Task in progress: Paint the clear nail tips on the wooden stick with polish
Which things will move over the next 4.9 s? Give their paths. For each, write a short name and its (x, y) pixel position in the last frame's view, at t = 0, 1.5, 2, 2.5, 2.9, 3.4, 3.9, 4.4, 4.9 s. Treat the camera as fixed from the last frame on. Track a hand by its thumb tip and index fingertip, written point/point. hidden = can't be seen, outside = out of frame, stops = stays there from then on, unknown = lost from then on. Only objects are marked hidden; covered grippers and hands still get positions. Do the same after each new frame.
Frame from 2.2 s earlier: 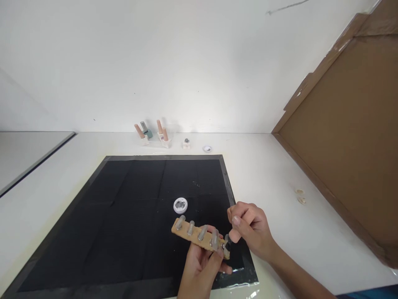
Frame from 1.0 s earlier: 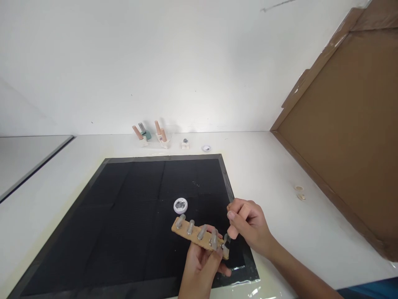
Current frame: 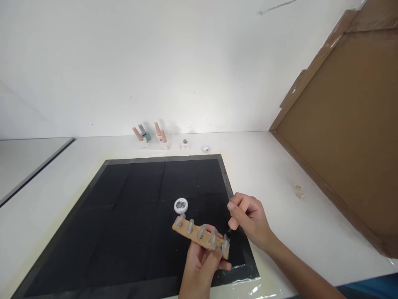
wooden stand with clear nail tips: (201, 237) (200, 240) (201, 237) (201, 237) (200, 237) (193, 235) (190, 234) stops
polish brush with peach cap: (237, 218) (237, 212) (234, 218) (235, 214) (236, 212) (233, 204) (228, 204) stops
left hand: (225, 239)/(216, 231) (226, 242)/(214, 232) (227, 240)/(216, 231) (226, 240)/(216, 232) (225, 240)/(215, 232) (217, 233)/(204, 224) (213, 233)/(199, 220) stops
right hand: (228, 202)/(244, 225) (227, 198)/(239, 218) (223, 205)/(236, 223) (224, 200)/(234, 217) (223, 197)/(234, 214) (230, 189)/(230, 200) (226, 201)/(223, 196) (227, 205)/(225, 194) (228, 206)/(226, 196)

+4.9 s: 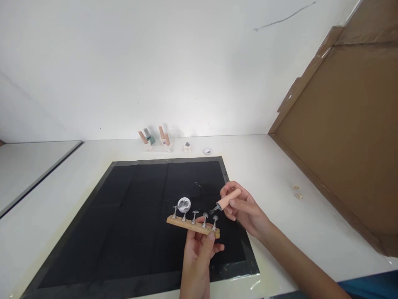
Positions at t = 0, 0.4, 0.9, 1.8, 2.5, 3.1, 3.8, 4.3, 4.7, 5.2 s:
polish brush with peach cap: (228, 199) (228, 200) (230, 203) (235, 206) (229, 212) (229, 210) (231, 205) (234, 198) (232, 206) (230, 209)
right hand: (228, 201)/(226, 192) (229, 201)/(227, 193) (230, 204)/(231, 201) (236, 207)/(234, 206) (227, 215)/(231, 217) (226, 211)/(230, 214) (228, 205)/(231, 209) (231, 196)/(232, 198) (231, 208)/(229, 205) (228, 212)/(227, 210)

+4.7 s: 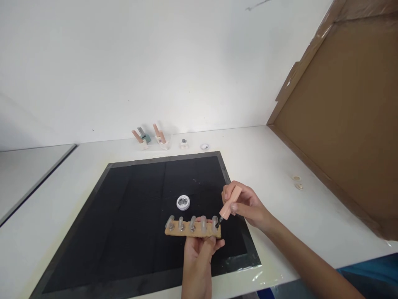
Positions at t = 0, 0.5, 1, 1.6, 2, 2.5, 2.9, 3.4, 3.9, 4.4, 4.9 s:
polish brush with peach cap: (230, 203) (228, 207) (228, 204) (228, 200) (233, 190) (240, 207) (232, 192) (225, 184) (224, 185) (223, 186) (222, 189)
right hand: (229, 206)/(227, 202) (226, 210)/(225, 207) (225, 204)/(227, 204) (224, 199)/(228, 203) (227, 187)/(236, 197) (227, 200)/(244, 209) (223, 187)/(233, 193) (225, 186)/(223, 172) (226, 186)/(227, 161) (225, 187)/(225, 162) (225, 190)/(221, 167)

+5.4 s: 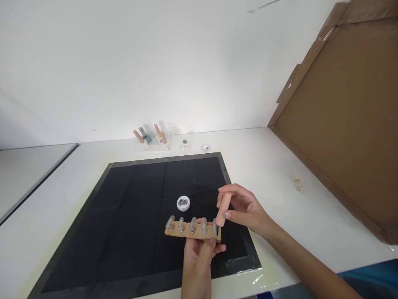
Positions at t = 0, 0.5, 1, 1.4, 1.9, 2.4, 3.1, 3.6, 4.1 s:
wooden stand with clear nail tips: (193, 230) (193, 230) (188, 238) (166, 232) (164, 208) (163, 208) (164, 205) stops
polish brush with peach cap: (223, 210) (223, 206) (229, 192) (225, 189) (206, 189) (200, 201) (193, 209) (195, 205) (198, 200)
left hand: (215, 229)/(203, 220) (217, 231)/(203, 220) (214, 239)/(202, 226) (187, 246)/(182, 224) (170, 231)/(177, 208) (167, 234)/(176, 209) (167, 229)/(177, 205) (167, 230)/(177, 206) (168, 226)/(176, 205)
right hand: (224, 212)/(219, 193) (223, 204)/(220, 187) (228, 185)/(223, 172) (222, 178)/(223, 177) (204, 180)/(205, 180) (200, 197)/(201, 195) (193, 209)/(194, 205) (195, 203)/(196, 202) (196, 197)/(198, 197)

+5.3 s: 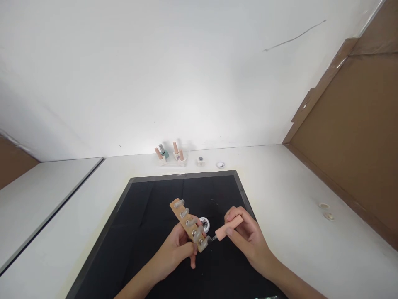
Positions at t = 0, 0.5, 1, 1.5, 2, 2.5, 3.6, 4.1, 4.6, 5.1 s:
wooden stand with clear nail tips: (189, 225) (191, 226) (189, 227) (190, 228) (190, 228) (191, 232) (193, 236) stops
polish brush with peach cap: (228, 228) (224, 240) (225, 237) (229, 231) (229, 233) (225, 236) (223, 241) (223, 238) (224, 232) (225, 229)
left hand: (201, 248)/(202, 225) (205, 251)/(203, 228) (205, 249)/(202, 228) (201, 254)/(201, 229) (200, 246)/(203, 230) (197, 245)/(206, 230) (195, 243)/(205, 231) stops
right hand: (227, 226)/(228, 224) (223, 239)/(226, 241) (224, 235)/(227, 237) (226, 227)/(231, 230) (227, 231)/(231, 232) (223, 235)/(226, 238) (222, 240)/(222, 247) (222, 238)/(223, 246) (223, 233)/(220, 240) (224, 230)/(222, 237)

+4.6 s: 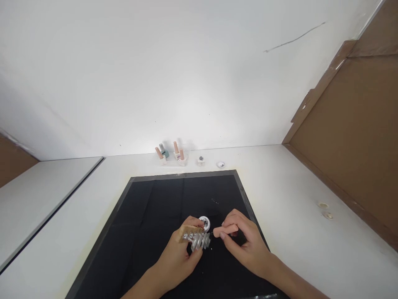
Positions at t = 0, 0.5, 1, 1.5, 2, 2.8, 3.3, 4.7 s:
wooden stand with clear nail tips: (194, 236) (194, 236) (194, 236) (194, 236) (193, 235) (189, 235) (188, 228) (189, 224)
polish brush with peach cap: (225, 230) (226, 227) (226, 227) (226, 228) (226, 228) (227, 227) (231, 227) (225, 238)
left hand: (196, 241)/(208, 232) (195, 241)/(206, 231) (194, 242)/(206, 232) (194, 241)/(206, 232) (196, 240)/(207, 230) (194, 240)/(204, 229) (196, 238)/(202, 225) (199, 237)/(201, 224)
right hand: (223, 231)/(221, 237) (225, 228)/(222, 234) (226, 228)/(226, 233) (226, 228)/(225, 232) (225, 229)/(224, 234) (225, 228)/(225, 234) (230, 228)/(231, 234) (225, 239)/(227, 246)

